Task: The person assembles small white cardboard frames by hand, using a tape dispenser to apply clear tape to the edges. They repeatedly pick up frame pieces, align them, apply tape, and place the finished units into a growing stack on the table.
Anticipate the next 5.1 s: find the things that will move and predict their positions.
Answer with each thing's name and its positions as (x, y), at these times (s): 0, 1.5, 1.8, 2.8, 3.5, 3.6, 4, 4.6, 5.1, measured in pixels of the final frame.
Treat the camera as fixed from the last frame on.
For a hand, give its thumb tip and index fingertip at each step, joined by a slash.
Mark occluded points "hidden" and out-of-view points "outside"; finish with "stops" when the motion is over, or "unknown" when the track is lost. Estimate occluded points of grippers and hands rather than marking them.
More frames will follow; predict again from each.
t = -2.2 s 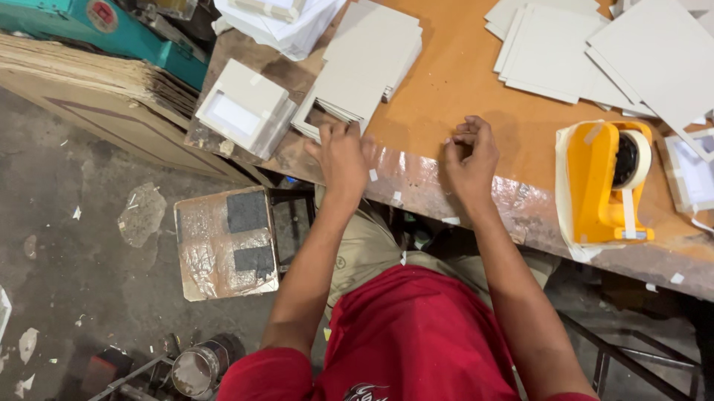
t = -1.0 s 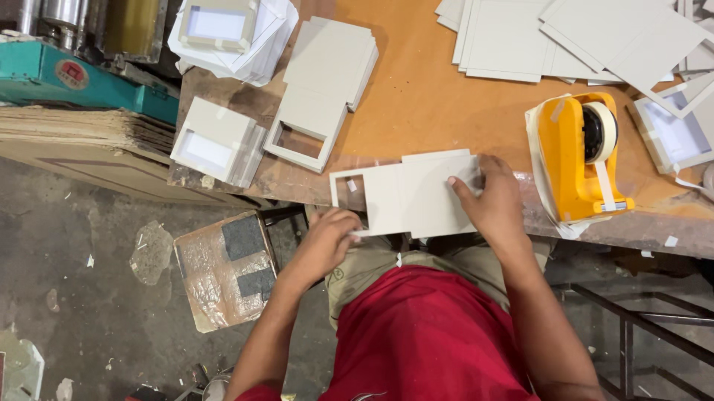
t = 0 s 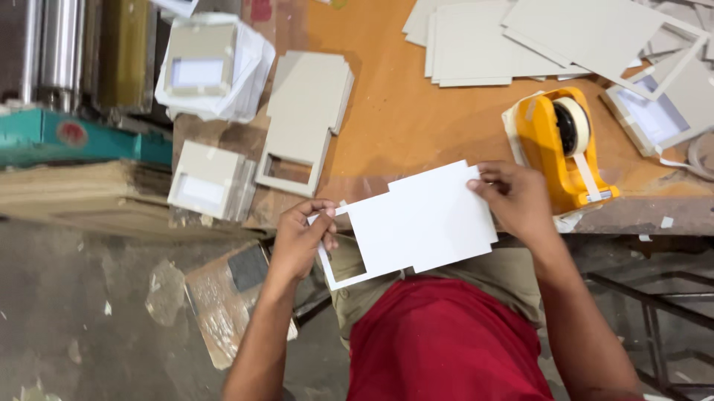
white cardboard box blank with window: (404, 225) (428, 228) (429, 227) (421, 221) (400, 237) (400, 238) (391, 242) (383, 245) (397, 247)
small piece of tape: hidden hidden hidden (560, 244) (475, 243) (472, 245) (469, 251) hidden hidden
left hand: (333, 208)/(338, 206) (423, 190)/(424, 191) (423, 190)/(422, 190) (420, 188)/(424, 182) (432, 241)/(420, 251) (432, 245)/(419, 254) (433, 247)/(419, 260) (436, 260)/(423, 270) (403, 225)/(406, 227)
right hand: (471, 183)/(477, 168) (595, 203)/(603, 199) (600, 198)/(605, 195) (568, 253)/(583, 248) (491, 244)/(492, 208) (486, 243)/(489, 209) (481, 252)/(488, 215) (470, 263)/(488, 221) (467, 239)/(477, 212)

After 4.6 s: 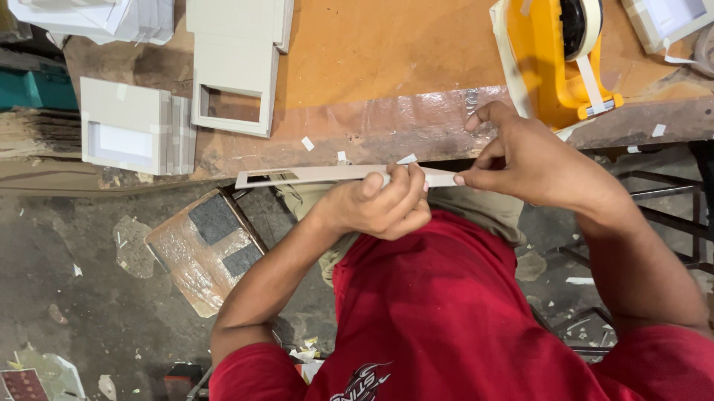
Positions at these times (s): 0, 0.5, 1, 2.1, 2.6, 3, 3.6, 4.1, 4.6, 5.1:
white cardboard box blank with window: (351, 174) (369, 174) (376, 156) (379, 163) (376, 162) (384, 165) (380, 159) (378, 159) (379, 159) (383, 168)
left hand: (418, 184)/(402, 197) (374, 146)/(378, 147) (385, 103)/(385, 94) (396, 90)/(399, 83) (397, 87)/(401, 79) (388, 89)/(398, 77) (373, 79)/(382, 73) (370, 79)/(381, 73) (375, 81)/(384, 71) (417, 128)/(417, 122)
right hand: (458, 181)/(478, 127) (453, 153)/(464, 118) (419, 105)/(421, 93) (410, 101)/(409, 88) (411, 97)/(416, 91) (420, 106)/(425, 89) (603, 89)/(610, 87) (611, 106)/(647, 108) (594, 174)/(606, 172) (479, 146)/(491, 119)

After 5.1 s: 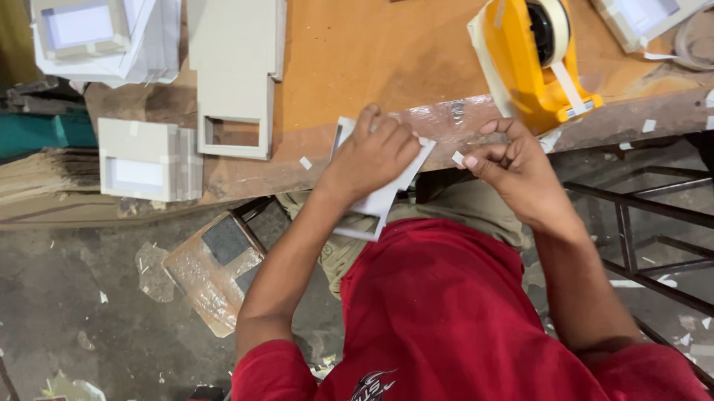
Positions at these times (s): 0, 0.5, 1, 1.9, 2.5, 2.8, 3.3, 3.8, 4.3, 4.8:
white cardboard box blank with window: (377, 187) (360, 174) (362, 182) (388, 179) (411, 168) (410, 167) (411, 166) (425, 162) (429, 152) (432, 151)
small piece of tape: (459, 158) (440, 183) (440, 194) hidden hidden hidden hidden hidden hidden hidden
left hand: (407, 147)/(407, 141) (418, 189)/(410, 186) (423, 200)/(413, 198) (370, 142)/(369, 138) (369, 102)/(369, 95) (371, 102)/(372, 94) (371, 99)/(371, 89) (372, 105)/(375, 96) (364, 104)/(365, 93) (364, 107)/(365, 97)
right hand: (470, 160)/(480, 133) (458, 180)/(472, 150) (455, 193)/(464, 168) (431, 156)/(445, 132) (396, 109)/(396, 99) (396, 109)/(393, 99) (396, 111)/(391, 101) (395, 111)/(391, 102) (577, 103)/(591, 92) (599, 86)/(603, 81)

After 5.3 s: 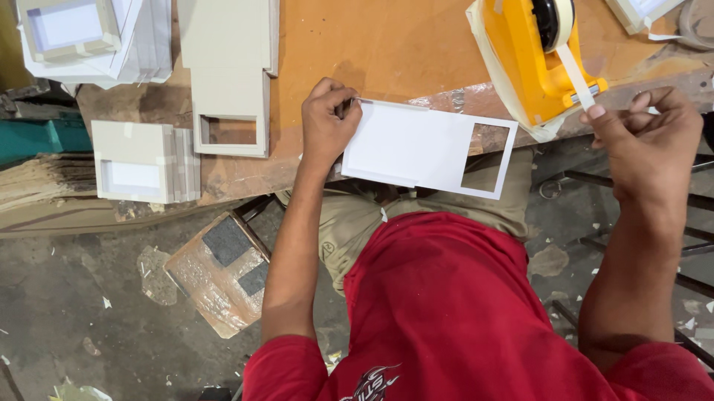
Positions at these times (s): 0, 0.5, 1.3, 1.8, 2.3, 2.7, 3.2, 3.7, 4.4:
white cardboard box blank with window: (424, 148) (427, 149) (380, 107) (389, 153) (387, 150) (393, 148) (380, 156) (386, 130) (375, 146)
small piece of tape: hidden hidden (495, 136) (433, 93) (429, 93) (444, 88) (436, 73) hidden hidden
left hand: (354, 103)/(355, 94) (356, 103)/(354, 94) (349, 136)/(332, 106) (350, 138)/(347, 126) (358, 139)/(337, 122) (352, 145)/(339, 129) (333, 133)/(329, 120) (343, 124)/(342, 115) (343, 118)/(344, 116)
right hand: (600, 112)/(628, 111) (605, 138)/(611, 136) (470, 171)/(503, 130) (420, 130)/(454, 70) (418, 128)/(452, 67) (419, 118)/(466, 72) (408, 145)/(445, 85) (396, 147)/(409, 69) (394, 146)/(402, 86)

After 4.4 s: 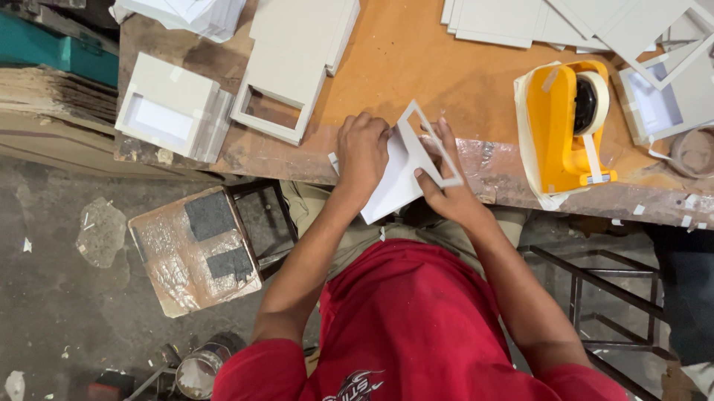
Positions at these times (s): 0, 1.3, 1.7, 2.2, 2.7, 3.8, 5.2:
white cardboard box blank with window: (404, 165) (408, 197) (406, 198) (408, 197) (427, 186) (421, 170) (407, 183)
left hand: (385, 132)/(386, 130) (428, 187)/(417, 193) (425, 193)/(412, 203) (426, 200)/(417, 203) (396, 152)/(392, 151) (393, 150)/(393, 142) (395, 150)/(398, 134)
right hand: (418, 171)/(445, 121) (457, 183)/(473, 139) (453, 184)/(472, 141) (451, 187)/(471, 145) (461, 144)/(446, 141) (436, 172)/(434, 160) (428, 178)/(426, 154)

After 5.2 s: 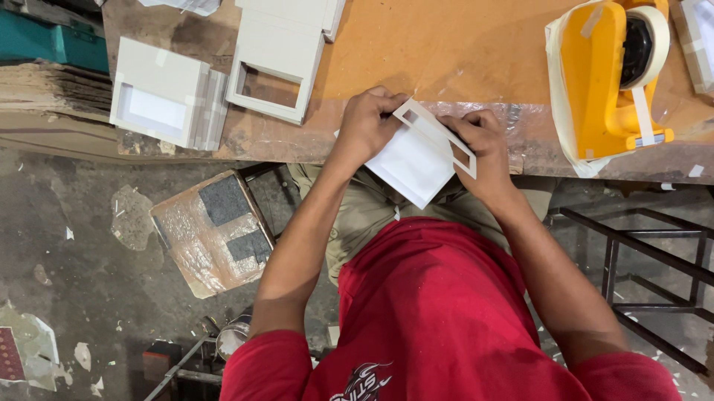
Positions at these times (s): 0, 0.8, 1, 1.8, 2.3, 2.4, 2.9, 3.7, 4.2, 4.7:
white cardboard box blank with window: (422, 151) (419, 153) (417, 146) (415, 143) (411, 142) (413, 141) (412, 180) (427, 204) (430, 207) (434, 219)
small piece of tape: hidden hidden hidden hidden (641, 172) (620, 183) (505, 156) (480, 182) hidden hidden
left hand: (407, 114)/(409, 95) (405, 118)/(411, 103) (392, 111)/(400, 93) (392, 108)/(396, 94) (391, 105)/(395, 91) (392, 106)/(396, 83) (400, 129)/(395, 123) (418, 162)/(397, 174) (420, 165)/(396, 181) (421, 179)/(404, 190)
right hand: (445, 145)/(442, 117) (447, 150)/(440, 115) (499, 159)/(507, 136) (654, 144)/(676, 136) (647, 180)/(666, 185) (629, 186)/(647, 195) (521, 157)/(525, 140) (492, 181)/(491, 153) (490, 184)/(489, 154) (482, 175)/(513, 143)

